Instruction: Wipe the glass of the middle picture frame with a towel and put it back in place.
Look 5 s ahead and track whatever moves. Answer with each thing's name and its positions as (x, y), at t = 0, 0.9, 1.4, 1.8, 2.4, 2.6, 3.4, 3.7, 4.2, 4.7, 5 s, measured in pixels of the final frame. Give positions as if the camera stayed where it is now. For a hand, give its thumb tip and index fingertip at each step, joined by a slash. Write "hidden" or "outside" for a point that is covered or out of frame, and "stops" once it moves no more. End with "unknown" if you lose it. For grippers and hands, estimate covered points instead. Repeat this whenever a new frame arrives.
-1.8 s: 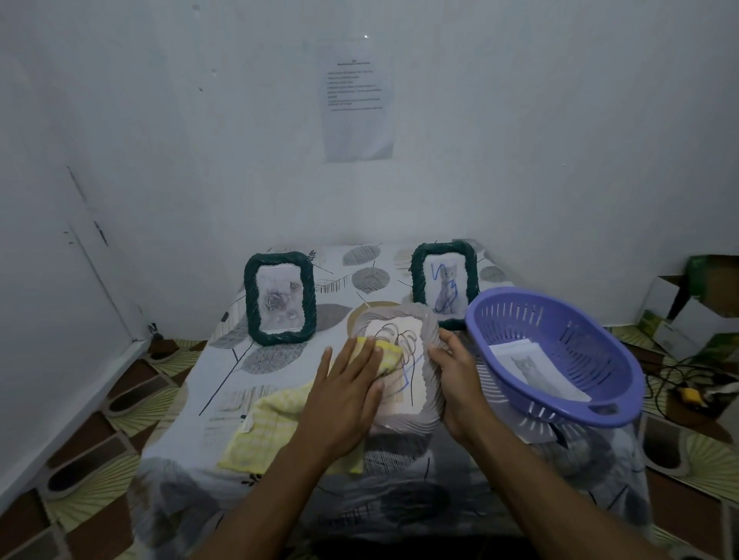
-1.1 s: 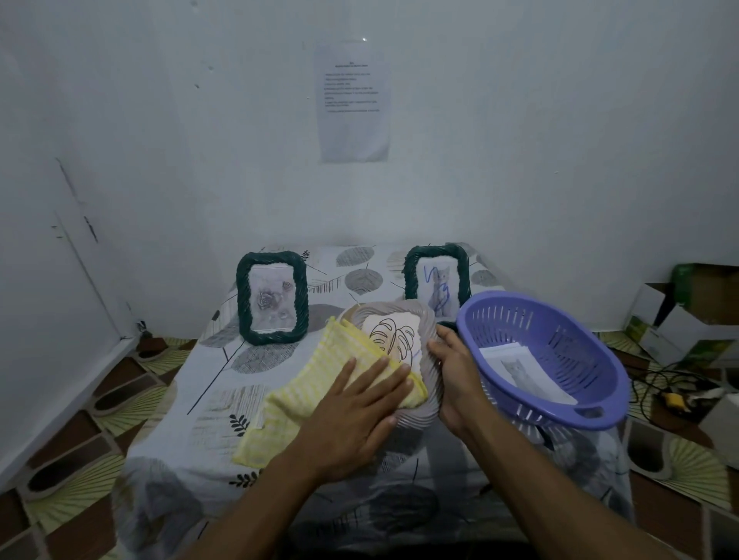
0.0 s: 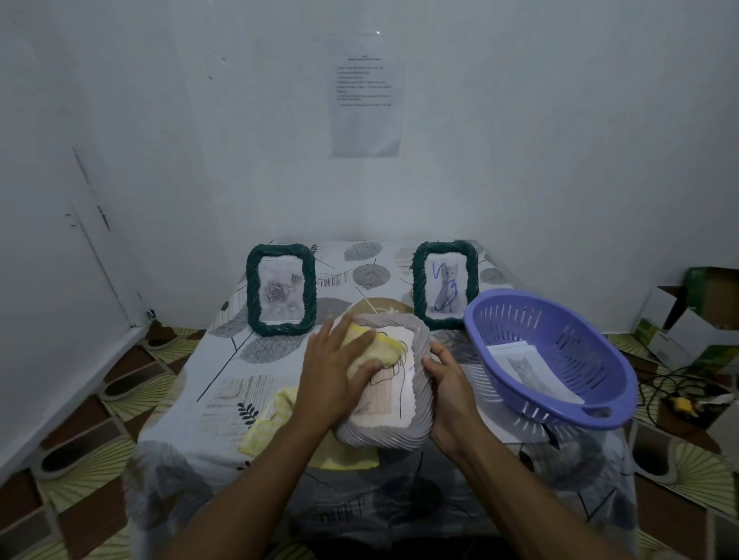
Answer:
grey picture frame with leaf drawing: (386, 380) (377, 373) (393, 372) (388, 378) (392, 379) (386, 382) (383, 364) (384, 364) (387, 373) (393, 366) (387, 361)
yellow towel: (309, 423) (325, 428) (313, 394) (310, 402) (304, 415) (309, 428) (331, 432) (330, 434) (334, 439) (305, 426) (263, 402)
left hand: (379, 358)/(373, 331) (365, 358)/(363, 328) (397, 396)/(410, 374) (388, 380)/(402, 355) (376, 418)/(402, 394) (355, 372)/(355, 338) (352, 343)/(337, 327) (356, 365)/(346, 332) (359, 383)/(341, 337) (306, 340)/(298, 325) (274, 336)/(284, 311)
right hand: (420, 357)/(410, 343) (411, 349)/(401, 335) (426, 352)/(415, 334) (416, 356)/(406, 339) (427, 363)/(417, 350) (421, 362)/(412, 349) (419, 348)/(414, 335) (421, 347)/(415, 334) (423, 356)/(414, 343) (434, 352)/(426, 335) (427, 347)/(418, 334)

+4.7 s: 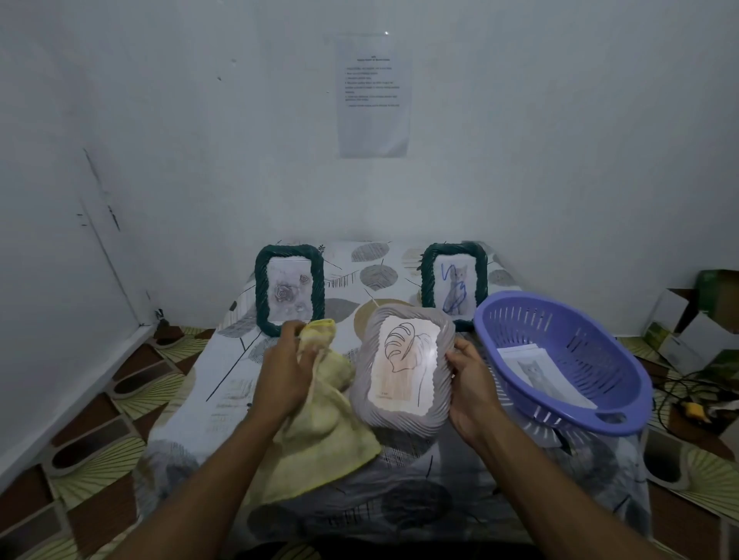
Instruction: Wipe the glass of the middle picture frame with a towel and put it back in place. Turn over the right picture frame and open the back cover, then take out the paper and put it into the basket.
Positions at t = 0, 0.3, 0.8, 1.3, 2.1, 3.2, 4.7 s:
grey picture frame with leaf drawing: (403, 368) (396, 363) (392, 367) (383, 320) (375, 291) stops
yellow towel: (314, 427) (272, 402) (241, 398) stops
green picture frame: (454, 285) (454, 285) (454, 285) (454, 285) (454, 285) (452, 286) (403, 345)
paper sheet with cat drawing: (454, 285) (454, 285) (454, 285) (454, 285) (454, 285) (452, 288) (403, 344)
left hand: (315, 342)/(308, 327) (284, 337)/(293, 312) (284, 386)/(278, 354) (345, 296)/(366, 304) (345, 278)/(357, 285) (373, 367)/(364, 352) (376, 315)/(385, 322)
right hand: (444, 354)/(436, 338) (437, 350)/(428, 336) (433, 352)/(422, 339) (420, 304)/(410, 295) (403, 282)/(394, 276) (454, 265)/(454, 249) (440, 298)/(435, 290)

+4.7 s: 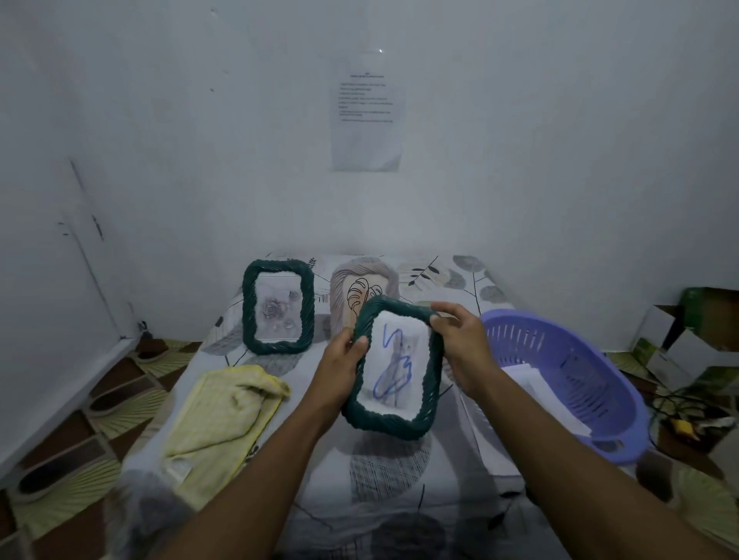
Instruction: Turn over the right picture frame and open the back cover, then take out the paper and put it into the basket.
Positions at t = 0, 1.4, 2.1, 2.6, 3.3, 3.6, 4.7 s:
green picture frame: (395, 366) (384, 417) (381, 413) (381, 428) (384, 428) (385, 426) (413, 420)
brown cardboard back cover: hidden (384, 416) (381, 412) (380, 426) (384, 425) (385, 425) (414, 417)
left hand: (367, 336)/(376, 343) (354, 354)/(350, 366) (333, 375)/(338, 365) (346, 408)/(343, 396) (363, 454)/(342, 405) (358, 450)/(343, 407) (401, 414)/(384, 410)
right hand: (432, 318)/(428, 310) (413, 359)/(408, 351) (409, 366)/(403, 356) (408, 405)/(408, 376) (420, 455)/(417, 419) (423, 453)/(416, 426) (464, 418)/(451, 404)

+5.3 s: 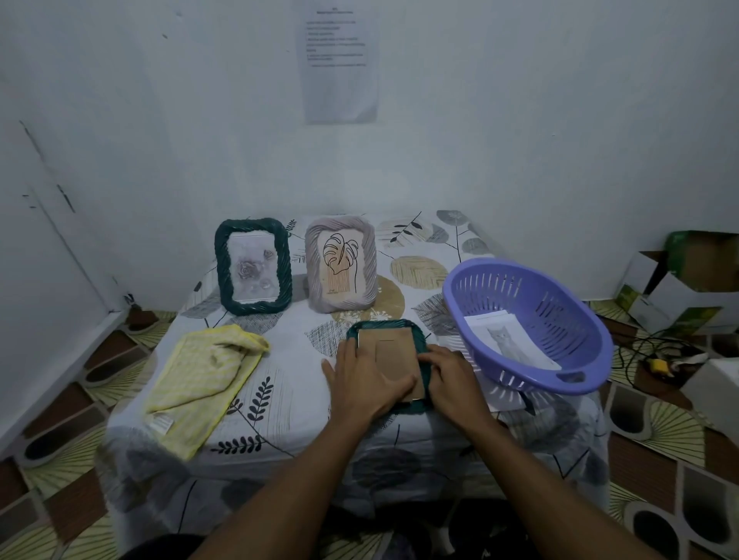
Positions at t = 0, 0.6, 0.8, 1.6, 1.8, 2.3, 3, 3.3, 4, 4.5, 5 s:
brown cardboard back cover: (389, 363) (382, 349) (382, 350) (293, 368) (297, 369) (290, 372) stops
paper sheet with cat drawing: hidden hidden hidden (383, 351) (379, 357) (385, 362) (386, 357) (387, 349) (479, 361) (478, 384) (478, 384)
white paper sheet with grey sketch: (509, 342) (509, 342) (509, 342) (509, 342) (509, 342) (509, 342) (509, 342) (509, 342) (509, 342) (509, 342) (491, 333)
purple plastic basket: (527, 326) (527, 326) (527, 326) (527, 326) (527, 326) (527, 326) (527, 326) (527, 326) (540, 319) (523, 325) (520, 327)
left hand: (415, 375)/(370, 345) (396, 350)/(362, 353) (393, 351)/(359, 356) (308, 379)/(277, 378) (310, 380)/(280, 366) (362, 361)/(357, 343) (369, 364)/(362, 355) (365, 343)/(364, 341) (460, 363)/(452, 358) (443, 303)/(449, 313) (462, 312)/(462, 306)
right hand: (436, 368)/(417, 355) (425, 359)/(410, 344) (424, 367)/(408, 361) (356, 356)/(345, 352) (377, 362)/(366, 354) (409, 355)/(406, 356) (405, 360)/(403, 344) (422, 329)/(417, 317) (489, 313)/(490, 300) (466, 329)/(475, 341) (476, 344)/(500, 333)

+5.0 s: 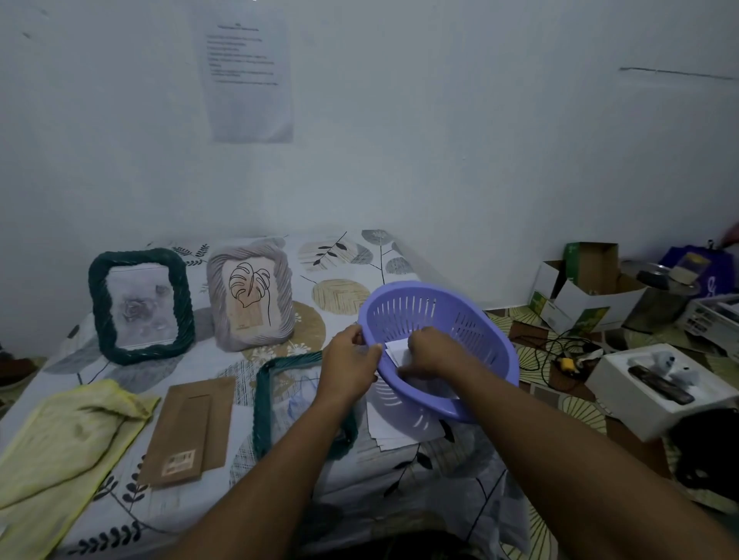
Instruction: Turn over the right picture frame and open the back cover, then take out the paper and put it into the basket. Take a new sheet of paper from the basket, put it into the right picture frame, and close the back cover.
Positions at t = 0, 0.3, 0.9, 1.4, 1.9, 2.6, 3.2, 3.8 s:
white paper sheet with grey sketch: (411, 358) (412, 362) (434, 359) (345, 324) (307, 396) (290, 409) stops
left hand: (377, 342)/(377, 335) (378, 343)/(374, 330) (377, 339)/(377, 327) (306, 317)/(305, 310) (276, 380)/(272, 366) (262, 398)/(255, 387) (260, 395)/(256, 381) (214, 394)/(191, 386)
right hand: (397, 371)/(419, 358) (410, 361)/(419, 359) (420, 335)/(430, 345) (363, 296)/(363, 286) (316, 379)/(317, 354) (309, 393)/(311, 384) (309, 393)/(312, 380) (312, 385)/(311, 374)

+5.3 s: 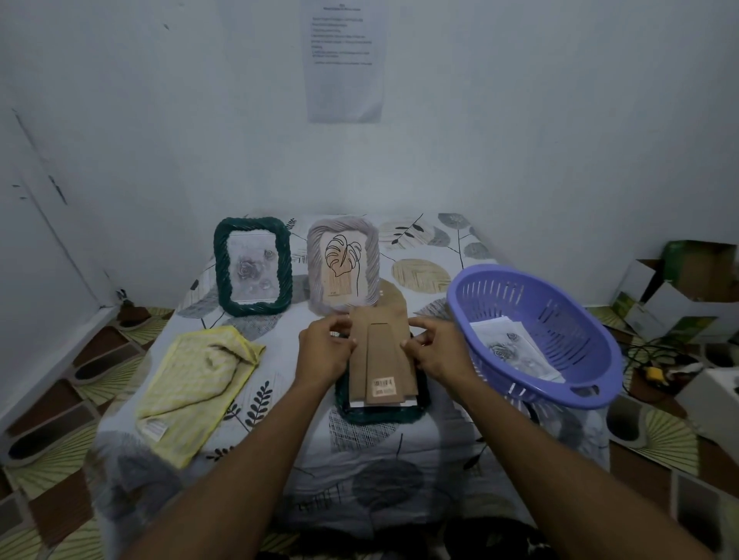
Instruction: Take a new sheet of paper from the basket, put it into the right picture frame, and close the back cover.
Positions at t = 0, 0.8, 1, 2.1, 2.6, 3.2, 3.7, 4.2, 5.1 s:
brown cardboard back cover: (382, 357) (381, 368) (380, 368) (381, 368) (380, 369) (379, 370) (380, 382) stops
left hand: (353, 342)/(352, 322) (356, 349)/(353, 335) (356, 351)/(355, 341) (358, 339)/(351, 321) (359, 339)/(354, 328) (351, 348)/(342, 339) (360, 411)/(342, 403) (359, 413)/(349, 405) (361, 413)/(355, 390)
right hand: (404, 341)/(409, 316) (398, 354)/(402, 329) (399, 357)/(401, 343) (398, 338)/(400, 318) (398, 338)/(399, 324) (402, 349)/(402, 331) (413, 410)/(421, 402) (412, 413)/(415, 398) (412, 409)/(409, 399)

